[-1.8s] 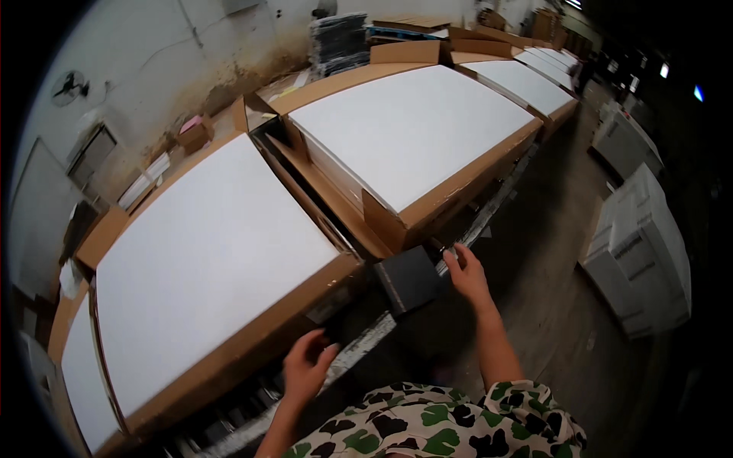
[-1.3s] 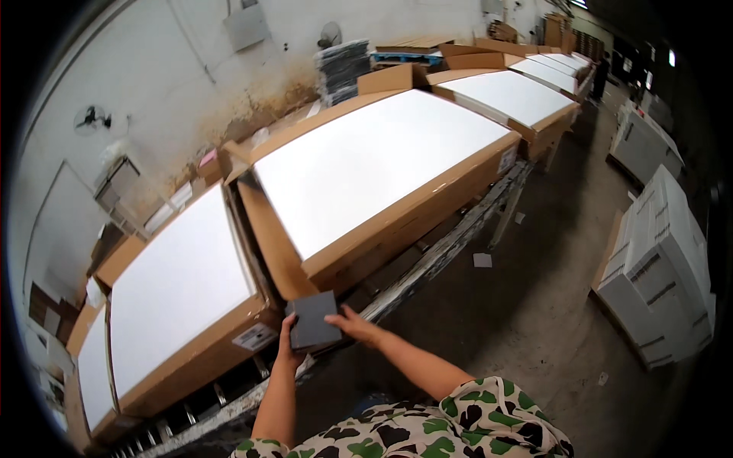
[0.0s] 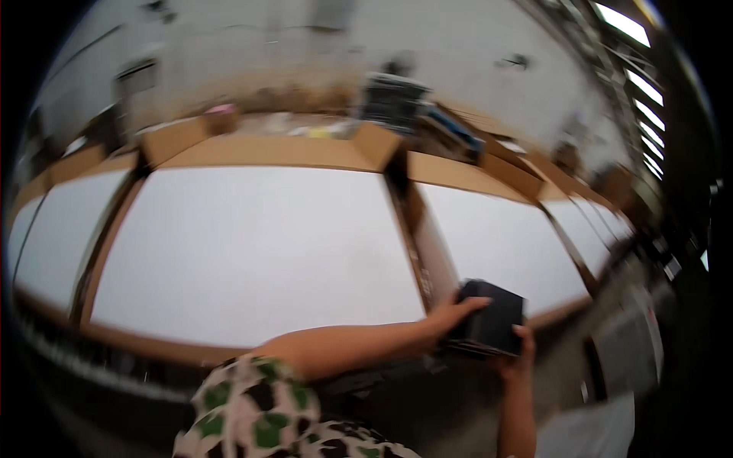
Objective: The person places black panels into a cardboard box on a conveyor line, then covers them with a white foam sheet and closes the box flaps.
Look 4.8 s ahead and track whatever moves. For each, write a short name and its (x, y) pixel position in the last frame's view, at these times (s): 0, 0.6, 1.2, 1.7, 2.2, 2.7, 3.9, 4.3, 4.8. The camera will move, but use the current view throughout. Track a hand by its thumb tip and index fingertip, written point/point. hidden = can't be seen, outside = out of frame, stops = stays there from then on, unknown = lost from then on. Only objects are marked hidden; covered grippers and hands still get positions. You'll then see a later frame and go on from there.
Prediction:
stack of small black panels: (486, 321) (506, 281) stops
large white foam sheet: (261, 250) (261, 250) (261, 250) (295, 240) (263, 201) (124, 224) (95, 245) stops
left hand: (485, 298)/(480, 297) (418, 311)/(414, 294) (270, 327)/(255, 311) (264, 333)/(251, 315) (263, 346)/(259, 349) (144, 330)/(142, 316) (368, 379)/(366, 370) (370, 368)/(358, 358) (376, 375)/(357, 357)
right hand: (517, 328)/(498, 316) (531, 287)/(531, 273) (399, 273)/(414, 264) (409, 253)/(418, 254) (431, 201)/(413, 203) (296, 241)/(283, 245) (393, 362)/(359, 321) (390, 350)/(360, 325) (388, 351)/(349, 319)

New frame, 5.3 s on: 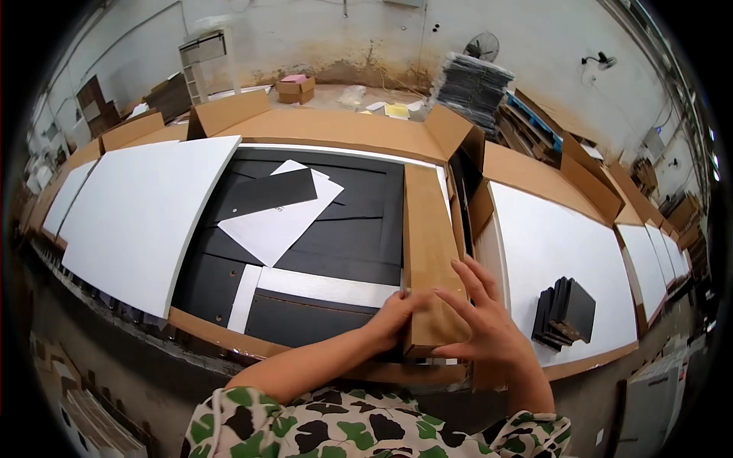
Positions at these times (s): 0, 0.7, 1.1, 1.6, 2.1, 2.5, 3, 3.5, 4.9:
long narrow taped cardboard box: (432, 261) (403, 268) (302, 275) (299, 244) stops
small white foam strip: hidden hidden (439, 251) (437, 255) (436, 258) (429, 326) stops
left hand: (431, 309)/(429, 307) (377, 362)/(376, 319) (276, 355)/(274, 327) (254, 264)/(254, 267) (256, 265)/(254, 266) (260, 266)/(258, 267) (381, 264)/(379, 258) (402, 283)/(392, 274) (404, 283)/(397, 285)
right hand: (446, 340)/(445, 285) (418, 303)/(429, 267) (321, 305)/(323, 277) (427, 246)/(425, 240) (428, 244)/(429, 233) (425, 259)/(431, 255) (413, 250)/(416, 246) (407, 250)/(407, 246) (425, 249)/(435, 246)

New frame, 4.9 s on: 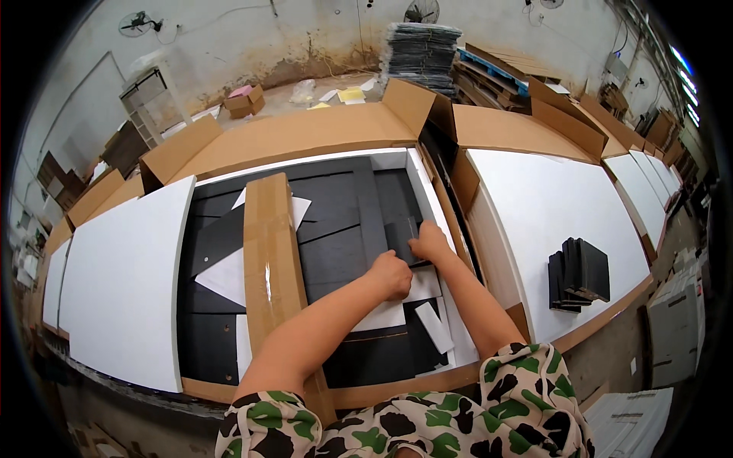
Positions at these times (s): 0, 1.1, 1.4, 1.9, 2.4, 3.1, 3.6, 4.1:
small dark grey square panel: (403, 240) (528, 220) stops
small black square panel: (593, 269) (588, 265) (525, 221) (408, 231) (406, 230) (403, 234) (401, 243) (402, 246)
left hand: (401, 285)/(394, 288) (405, 283)/(393, 280) (402, 285)/(391, 282) (403, 313)/(397, 295) (406, 313)/(399, 296) (434, 325)/(401, 301) (432, 326)/(401, 310) (384, 301)/(372, 280)
right hand: (413, 240)/(422, 234) (581, 268)/(602, 253) (511, 241)/(539, 203) (394, 243)/(413, 214) (406, 212)/(416, 206) (409, 207)/(417, 210) (402, 248)/(408, 238) (404, 240)/(406, 225)

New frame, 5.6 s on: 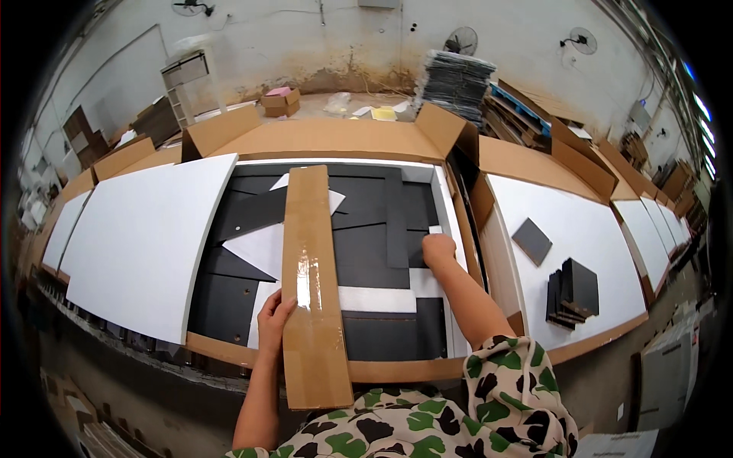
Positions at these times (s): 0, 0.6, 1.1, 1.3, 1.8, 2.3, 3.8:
large white foam sheet: (143, 244) (143, 244) (143, 244) (143, 244) (143, 244) (143, 244) (237, 251)
long narrow taped cardboard box: (312, 284) (306, 287) (394, 269) (440, 263) (440, 265) (434, 258) (418, 247)
small white foam strip: (436, 235) (433, 250) (433, 250) hidden hidden hidden hidden
left hand: (289, 300)/(288, 290) (295, 297)/(291, 286) (382, 275)/(369, 255) (433, 256)/(418, 244) (424, 285)/(418, 283) (390, 321)/(390, 302) (322, 350)/(310, 338)
right hand: (427, 250)/(429, 247) (392, 281)/(395, 287) (423, 331)/(424, 293) (476, 303)/(460, 280) (469, 293)/(462, 282) (431, 347)/(428, 317) (366, 265)/(365, 257)

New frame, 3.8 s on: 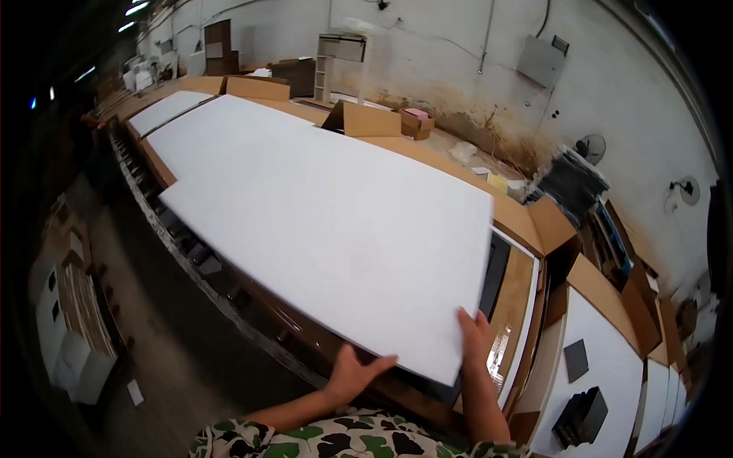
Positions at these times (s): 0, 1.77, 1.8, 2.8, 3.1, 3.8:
large white foam sheet: (344, 235) (394, 276) stops
large cardboard box lid: (441, 166) (441, 166) (441, 166) (452, 185) (472, 165) (482, 127)
left hand: (389, 361)/(381, 345) (406, 312)/(414, 285) (402, 309)/(408, 281) (394, 314)/(394, 284) (399, 311)/(398, 282) (410, 314)/(407, 284)
right hand: (461, 313)/(460, 305) (500, 362)/(512, 346) (496, 358)/(509, 339) (566, 230)/(563, 236) (572, 240)/(570, 248) (557, 285)/(562, 283)

